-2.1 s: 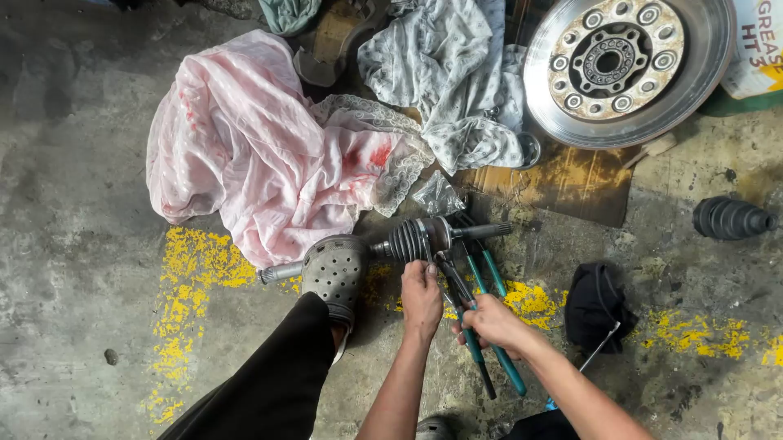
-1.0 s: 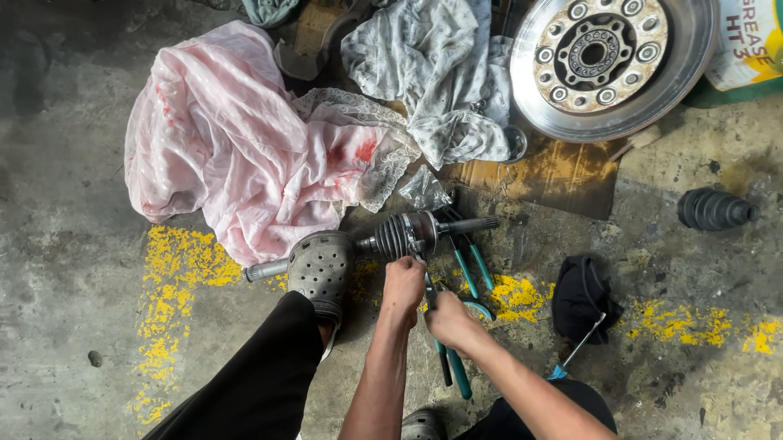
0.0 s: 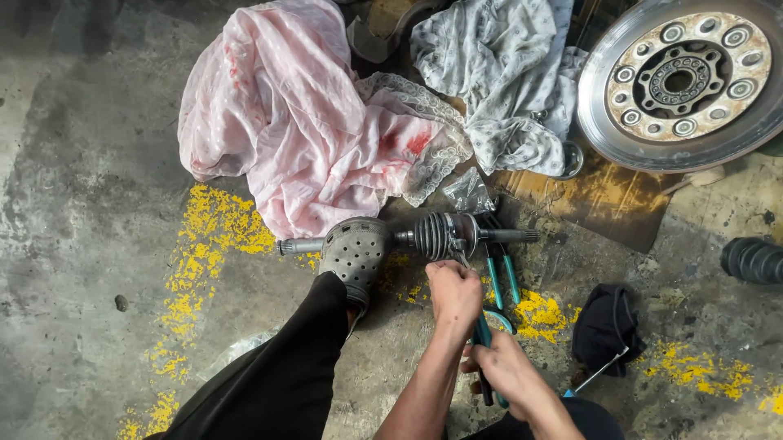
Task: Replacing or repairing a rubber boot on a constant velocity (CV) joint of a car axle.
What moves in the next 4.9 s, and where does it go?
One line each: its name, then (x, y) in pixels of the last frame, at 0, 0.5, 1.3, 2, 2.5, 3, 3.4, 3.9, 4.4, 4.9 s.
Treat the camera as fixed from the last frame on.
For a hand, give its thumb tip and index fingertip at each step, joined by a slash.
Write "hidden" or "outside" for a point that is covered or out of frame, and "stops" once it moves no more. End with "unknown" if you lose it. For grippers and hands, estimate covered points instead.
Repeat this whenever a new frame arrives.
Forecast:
long teal-handled pliers: (480, 325) (482, 319) (504, 338) (488, 302) (475, 314) (464, 326) (462, 333) (459, 343) (446, 344) (456, 366)
blue-handled screwdriver: (590, 379) (590, 379) (590, 379) (590, 379) (590, 379) (590, 379) (590, 379) (574, 405) (778, 274) (519, 200)
left hand: (471, 270)/(468, 278) (467, 266)/(470, 282) (478, 271)/(477, 284) (473, 276)/(472, 284) (471, 238)/(461, 240) (568, 282)/(567, 268) (517, 383)/(544, 383) (531, 430)/outside outside (556, 204)/(522, 186)
right hand: (468, 346)/(465, 344) (476, 344)/(470, 342) (488, 348)/(485, 363) (473, 340)/(475, 353) (532, 248)/(534, 253) (456, 356)/(460, 370) (456, 369)/(460, 336) (473, 387)/(479, 368) (439, 391)/(452, 377) (452, 418)/(457, 388)

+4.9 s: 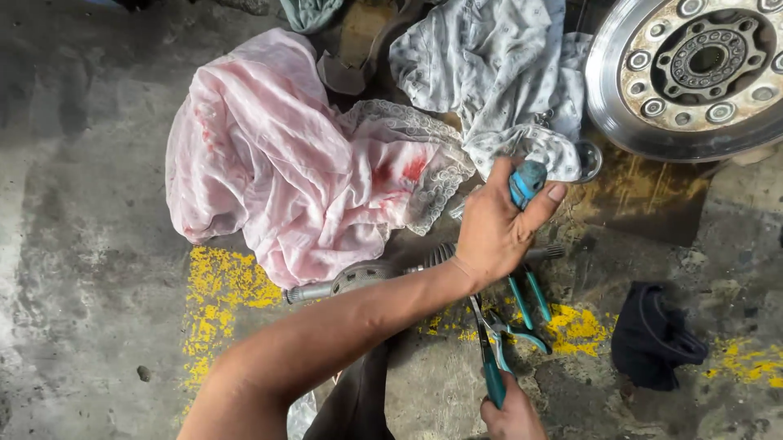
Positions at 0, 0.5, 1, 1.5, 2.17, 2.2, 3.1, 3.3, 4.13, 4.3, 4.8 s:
long teal-handled pliers: (487, 352) (492, 354) (492, 349) (496, 349) (496, 353) (497, 353) (504, 330) (506, 327) (511, 361) (512, 364) (501, 333)
blue-handled screwdriver: (524, 187) (528, 196) (517, 200) (514, 179) (538, 209) (539, 208) (534, 322) (532, 313) (535, 178) (562, 223) (532, 323)
left hand: (562, 188)/(525, 173) (547, 193)/(522, 180) (528, 197)/(500, 198) (516, 177)/(489, 175) (537, 216)/(506, 200) (538, 217)/(507, 198) (571, 398)/(559, 347) (577, 383)/(557, 334) (509, 186)/(495, 183) (534, 240)/(520, 219) (575, 389)/(563, 336)
right hand: (491, 404)/(492, 374) (493, 403)/(494, 374) (495, 399)/(493, 370) (500, 398)/(498, 371) (497, 399)/(497, 370) (498, 398)/(497, 370) (520, 406)/(516, 378) (527, 411)/(520, 379) (518, 415)/(513, 381) (518, 415)/(512, 381) (508, 385)/(513, 345)

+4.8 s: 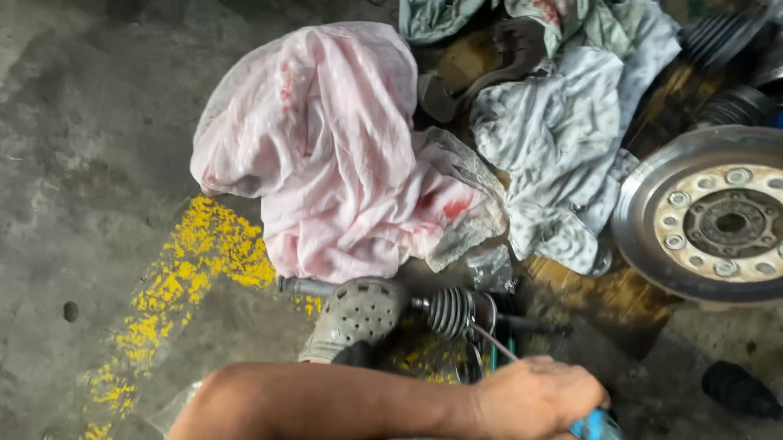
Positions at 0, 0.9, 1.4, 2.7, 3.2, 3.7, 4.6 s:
long teal-handled pliers: (473, 364) (468, 339) (469, 371) (478, 365) (476, 366) (476, 363) (482, 354)
blue-handled screwdriver: (529, 369) outside (503, 433) (507, 288) (504, 313) (504, 317) (556, 291)
left hand: outside/(587, 395) outside/(530, 417) outside/(509, 417) (491, 419)/(486, 415) (496, 417)/(487, 411) (494, 413)/(485, 406) (502, 420)/(484, 396)
right hand: (467, 415)/(480, 379) (489, 378)/(465, 364) (475, 411)/(458, 414) (482, 307)/(482, 299) (485, 332)/(490, 342) (486, 337)/(492, 349) (566, 293)/(592, 303)

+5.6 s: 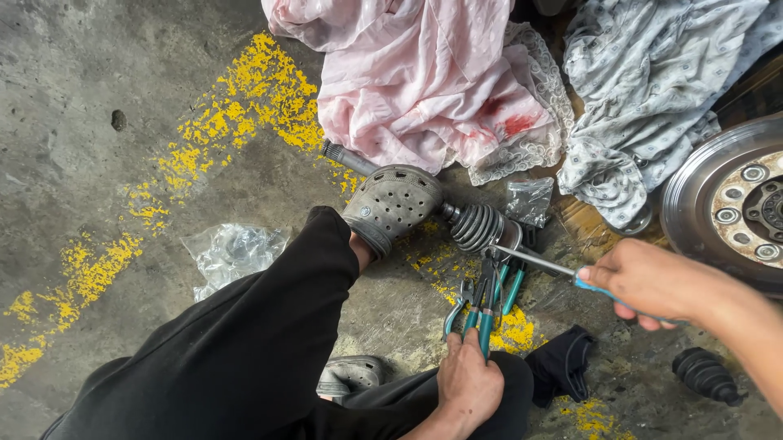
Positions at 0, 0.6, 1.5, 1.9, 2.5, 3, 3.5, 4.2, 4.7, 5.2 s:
long teal-handled pliers: (485, 303) (476, 306) (479, 311) (476, 324) (477, 319) (477, 318) (477, 316) (476, 308) stops
blue-handled screwdriver: (573, 274) (540, 299) (531, 314) (549, 311) (525, 296) (506, 277) (506, 277) (506, 277) (553, 314) (583, 312)
left hand: (486, 364)/(476, 341) (479, 363)/(470, 340) (483, 372)/(472, 358) (474, 377)/(469, 368) (471, 376)/(468, 367) (469, 376)/(464, 365) (470, 369)/(467, 362) (469, 361)/(461, 340) (461, 360)/(444, 312) (451, 361)/(450, 328)
right hand: (584, 275)/(598, 290) (546, 307)/(572, 334) (538, 328)/(553, 346) (557, 323)/(575, 351) (514, 314)/(515, 324) (500, 302)/(496, 319) (495, 309)/(492, 326) (501, 286)/(488, 291) (541, 325)/(533, 319) (607, 341)/(604, 308)

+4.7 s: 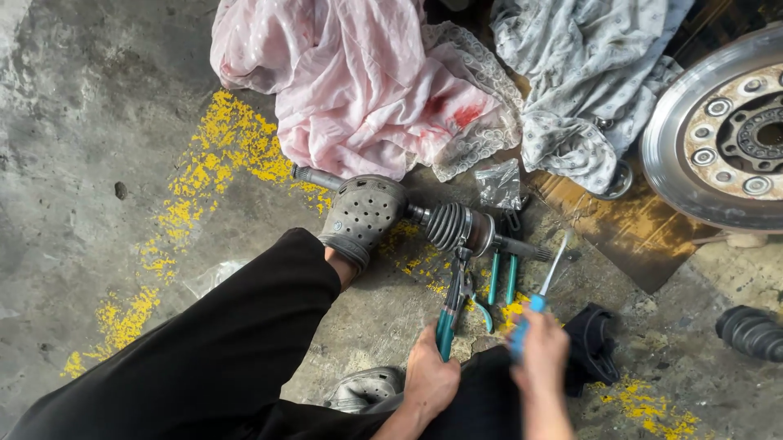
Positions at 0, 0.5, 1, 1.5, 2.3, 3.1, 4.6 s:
blue-handled screwdriver: (540, 297) (547, 286) (526, 287) (547, 296) (517, 278) (503, 303) (509, 307)
left hand: (448, 359)/(426, 315) (443, 363)/(438, 331) (453, 349)/(439, 338) (449, 348)/(439, 337) (446, 349)/(440, 335) (447, 347)/(437, 335) (435, 339)/(429, 324)
right hand: (530, 311)/(524, 307) (573, 310)/(570, 278) (544, 292)/(543, 297) (558, 308)/(571, 328) (527, 275)/(540, 299) (508, 312)/(524, 339) (518, 314)/(530, 336)

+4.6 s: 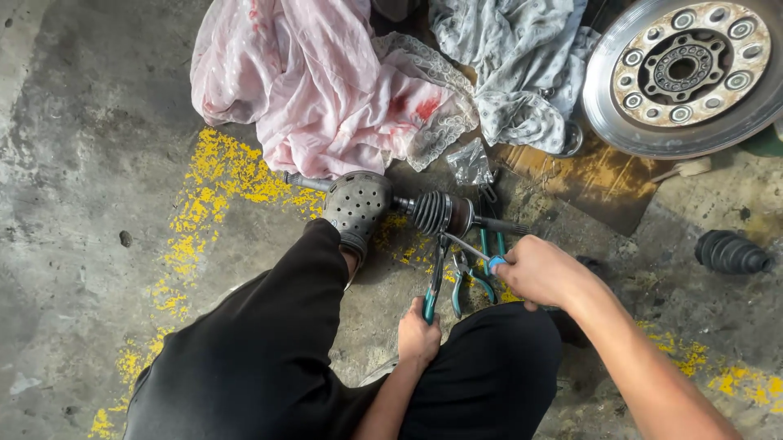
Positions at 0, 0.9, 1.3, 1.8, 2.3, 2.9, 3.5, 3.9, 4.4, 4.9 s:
blue-handled screwdriver: (488, 259) (486, 258) (486, 263) (481, 266) (482, 262) (477, 267) (476, 263) (475, 264) (515, 255) (540, 256)
left hand: (436, 316)/(428, 304) (433, 312)/(427, 300) (432, 310)/(426, 298) (432, 311)/(425, 299) (428, 310)/(422, 300) (426, 309)/(420, 300) (431, 307)/(423, 297) (431, 304)/(425, 295) (430, 321)/(423, 312) (401, 235)/(394, 214)
right hand: (497, 264)/(513, 283) (495, 268)/(515, 277) (496, 274)/(512, 284) (489, 278)/(504, 288) (495, 273)/(506, 274) (488, 275)/(502, 284) (483, 271)/(498, 283) (486, 271)/(494, 281) (466, 268)/(501, 271) (424, 298)/(423, 288)

